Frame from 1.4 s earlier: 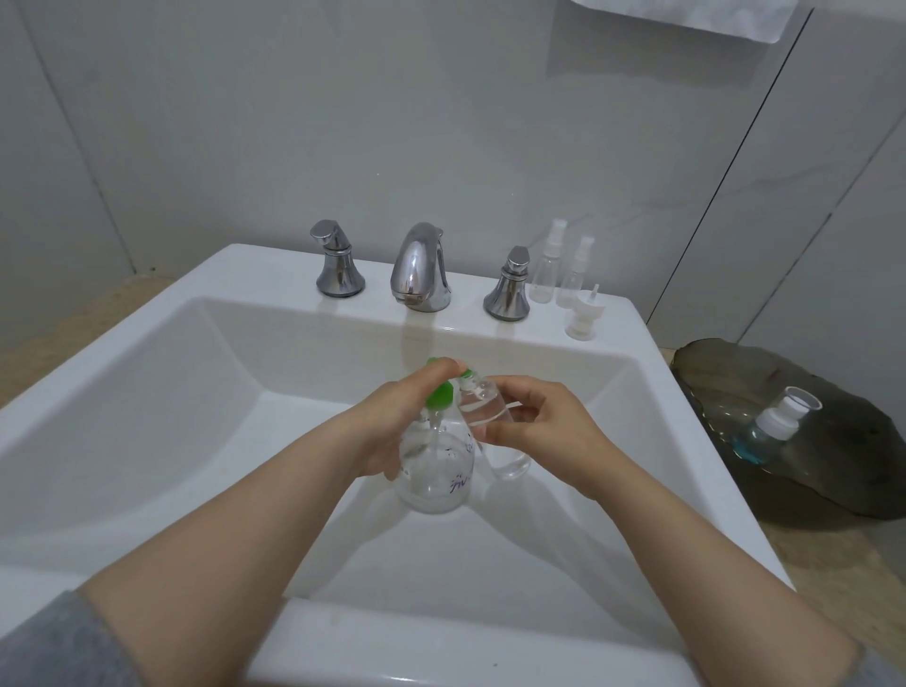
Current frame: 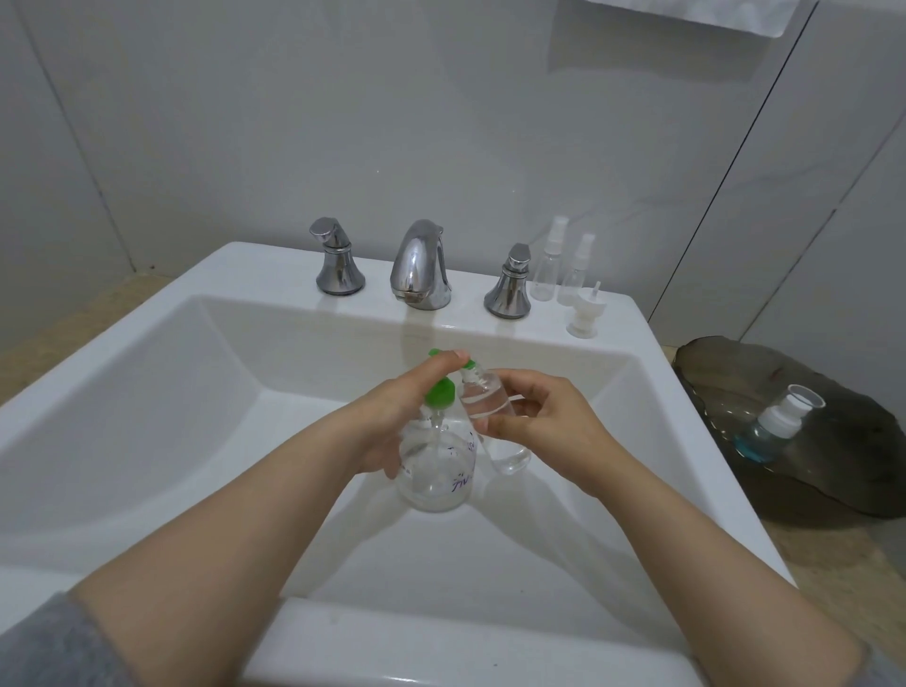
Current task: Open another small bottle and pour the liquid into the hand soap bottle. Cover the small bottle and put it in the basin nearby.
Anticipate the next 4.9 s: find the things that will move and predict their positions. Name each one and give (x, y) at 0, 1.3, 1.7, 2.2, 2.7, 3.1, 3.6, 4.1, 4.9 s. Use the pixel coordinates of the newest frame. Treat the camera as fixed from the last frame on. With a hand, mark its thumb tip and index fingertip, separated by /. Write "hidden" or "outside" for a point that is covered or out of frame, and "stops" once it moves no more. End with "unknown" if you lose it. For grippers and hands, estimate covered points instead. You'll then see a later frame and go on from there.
clear plastic travel bottle: (494, 421) (492, 425) (507, 421) (629, 344) (684, 338) (688, 339) (677, 342) (666, 389) (706, 400)
white pump cap with clear cover: (586, 313) (586, 313) (586, 313) (586, 313) (586, 313) (586, 313) (579, 291) (576, 279) (634, 269)
left hand: (465, 357)/(471, 392) (477, 364)/(468, 392) (486, 345)/(471, 379) (484, 355)/(455, 319) (570, 335)/(540, 303) (609, 316)/(562, 286) (601, 298)/(583, 290) (622, 326)/(584, 270) (631, 284)/(634, 190)
right hand: (474, 425)/(467, 386) (476, 433)/(470, 398) (489, 425)/(487, 390) (611, 340)/(627, 307) (665, 328)/(695, 298) (672, 328)/(696, 300) (658, 333)/(685, 301) (630, 401)/(652, 334) (674, 416)/(705, 345)

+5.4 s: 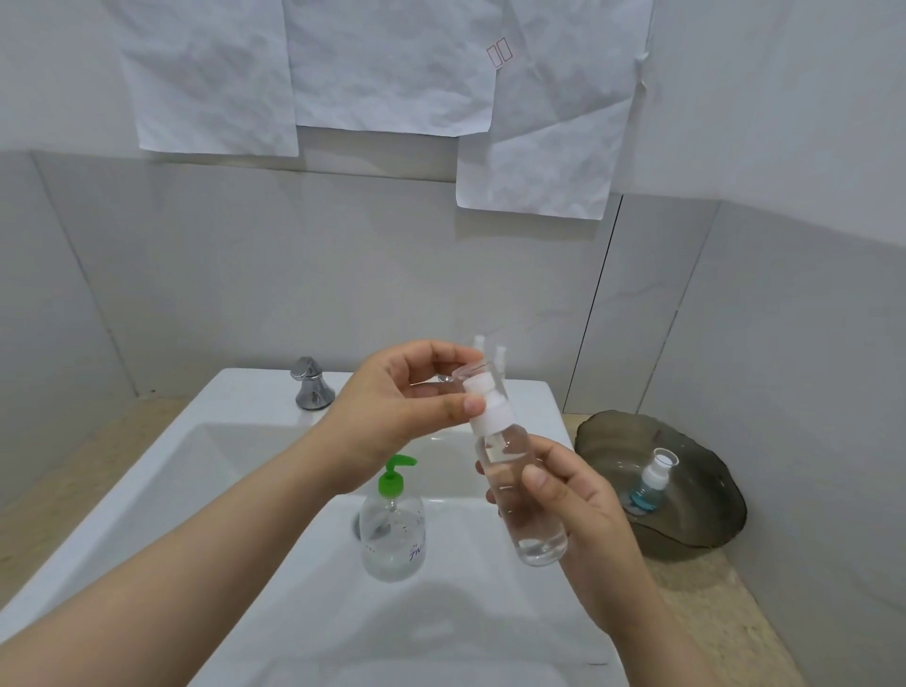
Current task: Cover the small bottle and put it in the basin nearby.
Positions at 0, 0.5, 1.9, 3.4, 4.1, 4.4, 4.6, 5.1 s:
clear plastic travel bottle: (520, 493) (522, 485) (536, 477) (546, 482) (702, 481) (688, 497) (684, 508) (684, 513)
white pump cap with clear cover: (484, 398) (483, 389) (501, 379) (512, 385) (712, 426) (702, 452) (690, 461) (701, 476)
left hand: (474, 412)/(477, 366) (495, 429)/(479, 341) (521, 406)/(491, 370) (513, 408)/(515, 363) (566, 451)/(570, 431) (567, 462)/(573, 444) (567, 464)/(572, 448) (559, 464)/(563, 449)
right hand: (520, 476)/(496, 449) (523, 459)/(492, 437) (540, 449)/(509, 429) (552, 459)/(522, 433) (684, 473)/(707, 446) (680, 486)/(696, 476) (671, 495)/(687, 490) (684, 509)/(697, 495)

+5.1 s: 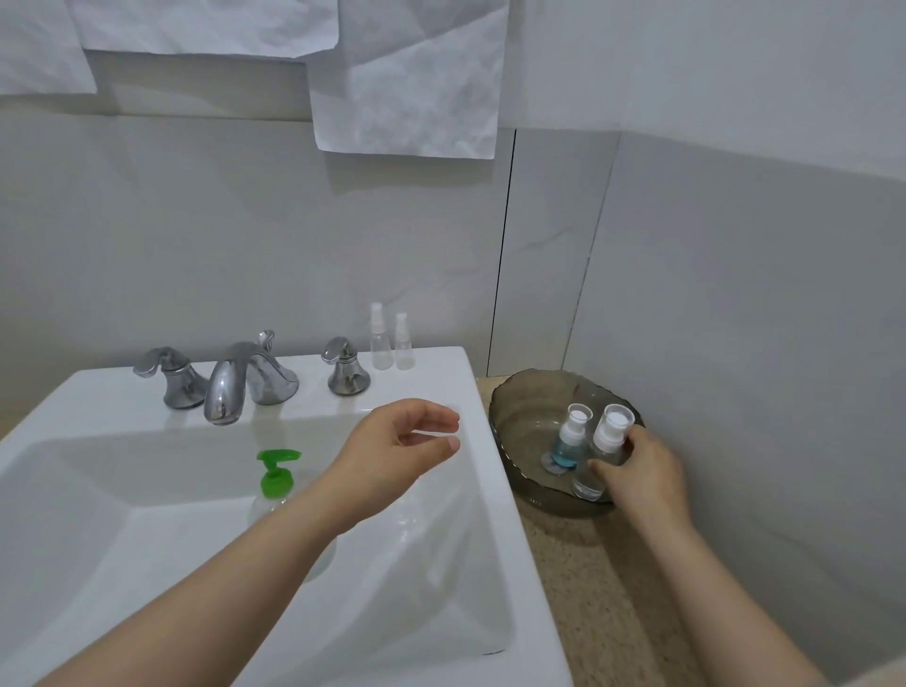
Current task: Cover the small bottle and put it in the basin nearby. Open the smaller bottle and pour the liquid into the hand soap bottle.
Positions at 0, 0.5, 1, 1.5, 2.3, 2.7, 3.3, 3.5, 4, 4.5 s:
tiny clear spray bottle: (403, 354) (403, 354) (403, 354) (403, 354) (406, 426) (393, 466) (393, 455) (396, 457) (397, 453) (440, 453)
tiny white spray cap: (402, 324) (402, 324) (402, 324) (402, 324) (367, 393) (332, 444) (325, 434) (330, 435) (332, 428) (345, 426)
left hand: (451, 439)/(456, 421) (425, 441)/(431, 422) (295, 432)/(300, 411) (278, 426)/(284, 407) (312, 441)/(306, 401) (354, 456)/(353, 433) (348, 440)/(340, 434) (350, 440)/(342, 432) (354, 431)/(344, 426) (360, 441)/(349, 421)
right hand: (597, 464)/(610, 448) (576, 444)/(596, 412) (419, 374)/(435, 356) (399, 346)/(419, 328) (402, 420)/(402, 422) (396, 438)/(372, 456) (389, 459)/(385, 436) (397, 428)/(375, 465) (376, 456)/(383, 429) (436, 455)/(420, 437)

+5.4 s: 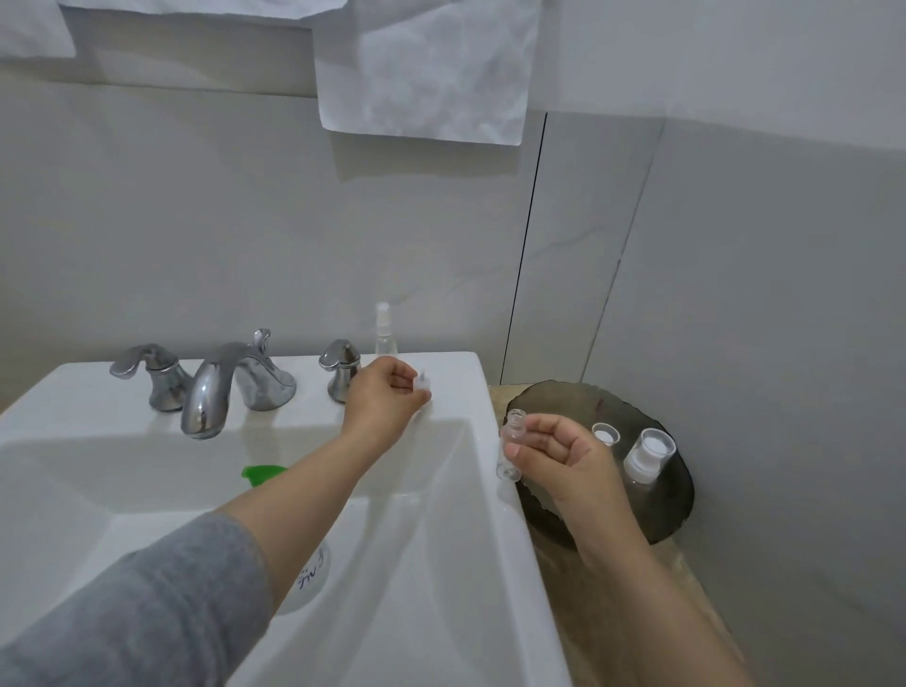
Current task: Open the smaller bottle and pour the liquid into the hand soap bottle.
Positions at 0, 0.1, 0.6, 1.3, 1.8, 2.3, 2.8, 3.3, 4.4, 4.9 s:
tiny clear spray bottle: (511, 445) (508, 443) (495, 450) (327, 518) (331, 489) stops
left hand: (422, 390)/(414, 381) (423, 391)/(411, 380) (413, 406)/(394, 382) (225, 497)/(221, 495) (274, 456)/(283, 479) (273, 457)/(301, 480) (276, 466)/(305, 481) (275, 457)/(307, 481) (276, 454)/(307, 480) (282, 465)/(305, 484)
right hand: (507, 450)/(514, 427) (505, 448)/(511, 425) (490, 456)/(496, 431) (323, 538)/(315, 511) (326, 505)/(320, 479) (316, 502)/(312, 476) stops

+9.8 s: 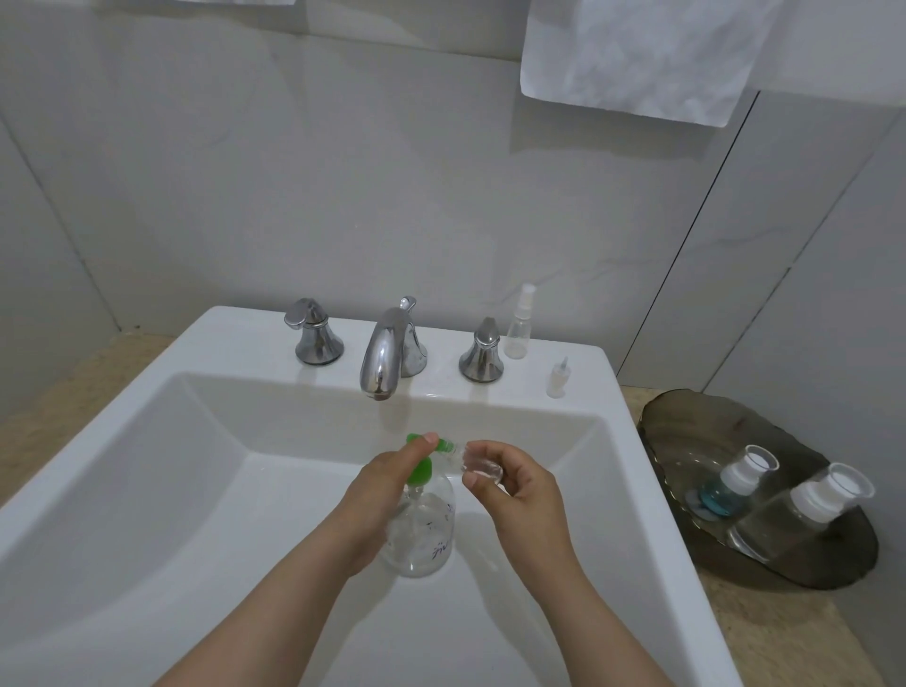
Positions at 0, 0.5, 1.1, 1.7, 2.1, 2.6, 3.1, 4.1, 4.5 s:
right hand: (466, 475)/(466, 449) (465, 476)/(464, 453) (464, 474)/(463, 451) (464, 472)/(464, 448) (464, 471)/(463, 450) (464, 473)/(461, 451) (463, 477)/(460, 455) (462, 481)/(459, 462) (460, 482)/(458, 465)

